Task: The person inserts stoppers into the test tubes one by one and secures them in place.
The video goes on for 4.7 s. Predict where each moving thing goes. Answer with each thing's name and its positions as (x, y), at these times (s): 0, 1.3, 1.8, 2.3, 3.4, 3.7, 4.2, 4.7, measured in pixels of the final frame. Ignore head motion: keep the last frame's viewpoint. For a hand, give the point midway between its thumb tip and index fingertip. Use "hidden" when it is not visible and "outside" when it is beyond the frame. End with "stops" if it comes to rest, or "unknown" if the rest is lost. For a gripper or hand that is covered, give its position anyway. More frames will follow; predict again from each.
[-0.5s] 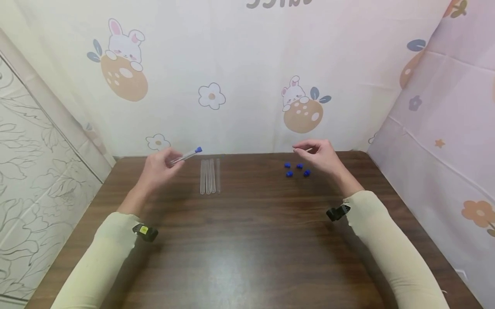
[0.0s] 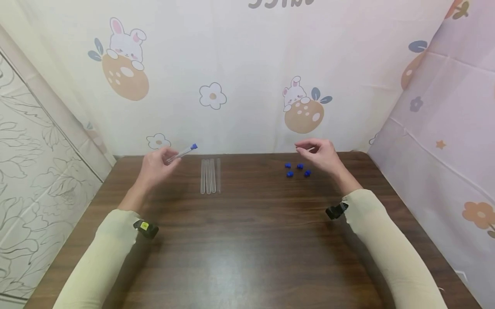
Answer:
clear test tube with blue stopper: (179, 155) (178, 165) (177, 170) (177, 172) stops
left hand: (184, 157) (183, 165) (184, 171) (184, 174) (185, 178) stops
right hand: (305, 147) (301, 159) (298, 164) (297, 169) (300, 174) stops

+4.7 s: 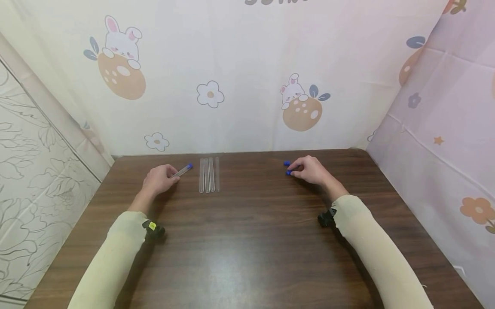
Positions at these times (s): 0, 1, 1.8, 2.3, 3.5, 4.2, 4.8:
clear test tube with blue stopper: (177, 174) (177, 175) (180, 172) (189, 168) (163, 184) stops
small blue stopper: (288, 173) (288, 173) (288, 167) (284, 166) stops
left hand: (184, 177) (184, 174) (190, 171) (198, 169) (204, 172) stops

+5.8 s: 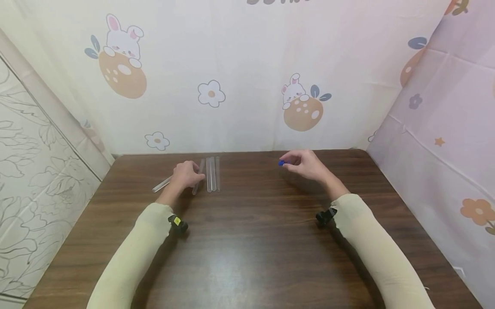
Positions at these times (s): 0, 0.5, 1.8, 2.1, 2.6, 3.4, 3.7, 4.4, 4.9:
clear test tube: (199, 176) (197, 176) (191, 161) (189, 159) (188, 155) (186, 155) (188, 157) (192, 158) (194, 159)
left hand: (206, 173) (205, 172) (198, 159) (196, 158) (195, 154) (194, 153) (197, 155) (199, 157) (199, 160)
right hand: (291, 164) (290, 162) (291, 160) (291, 158) (291, 156) (292, 154) (291, 155) (292, 159) (292, 160)

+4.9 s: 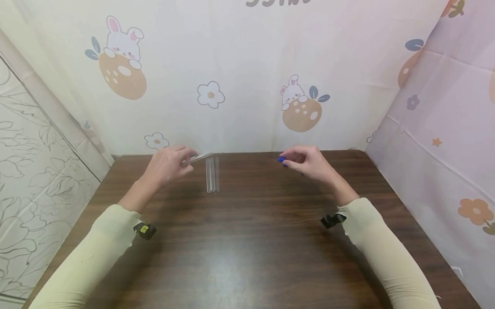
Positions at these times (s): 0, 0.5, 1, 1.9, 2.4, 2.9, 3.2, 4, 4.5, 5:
clear test tube: (193, 160) (197, 160) (202, 161) (213, 161) (222, 163) (227, 163) (229, 163) (233, 163) stops
small blue stopper: (282, 160) (278, 160) (276, 158) (269, 159) (265, 160) (260, 161) (258, 161) (255, 160) stops
left hand: (198, 160) (203, 161) (207, 162) (219, 162) (227, 164) (232, 164) (234, 164) (239, 164) stops
right hand: (291, 161) (287, 161) (284, 160) (278, 161) (274, 162) (270, 162) (268, 162) (264, 162) stops

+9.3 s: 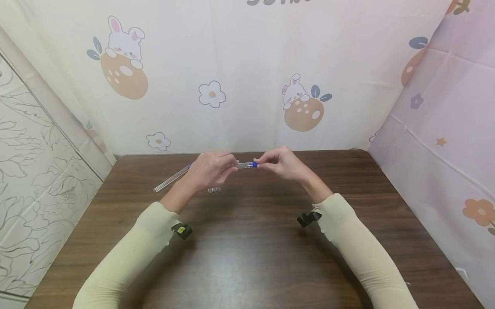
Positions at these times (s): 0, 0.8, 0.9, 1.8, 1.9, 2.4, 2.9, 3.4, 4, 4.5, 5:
clear test tube: (239, 166) (240, 164) (240, 164) (241, 166) (240, 166) (236, 161) (238, 161) (237, 163) (235, 163) (234, 163) (223, 162)
small blue stopper: (254, 165) (256, 163) (255, 163) (254, 165) (253, 165) (254, 160) (256, 158) (253, 161) (253, 161) (252, 160) (240, 158)
left hand: (244, 168) (245, 167) (245, 167) (246, 169) (245, 169) (244, 164) (245, 163) (243, 165) (243, 166) (242, 165) (229, 164)
right hand: (264, 168) (265, 166) (264, 166) (264, 167) (264, 167) (263, 160) (266, 159) (264, 163) (263, 162) (264, 160) (275, 156)

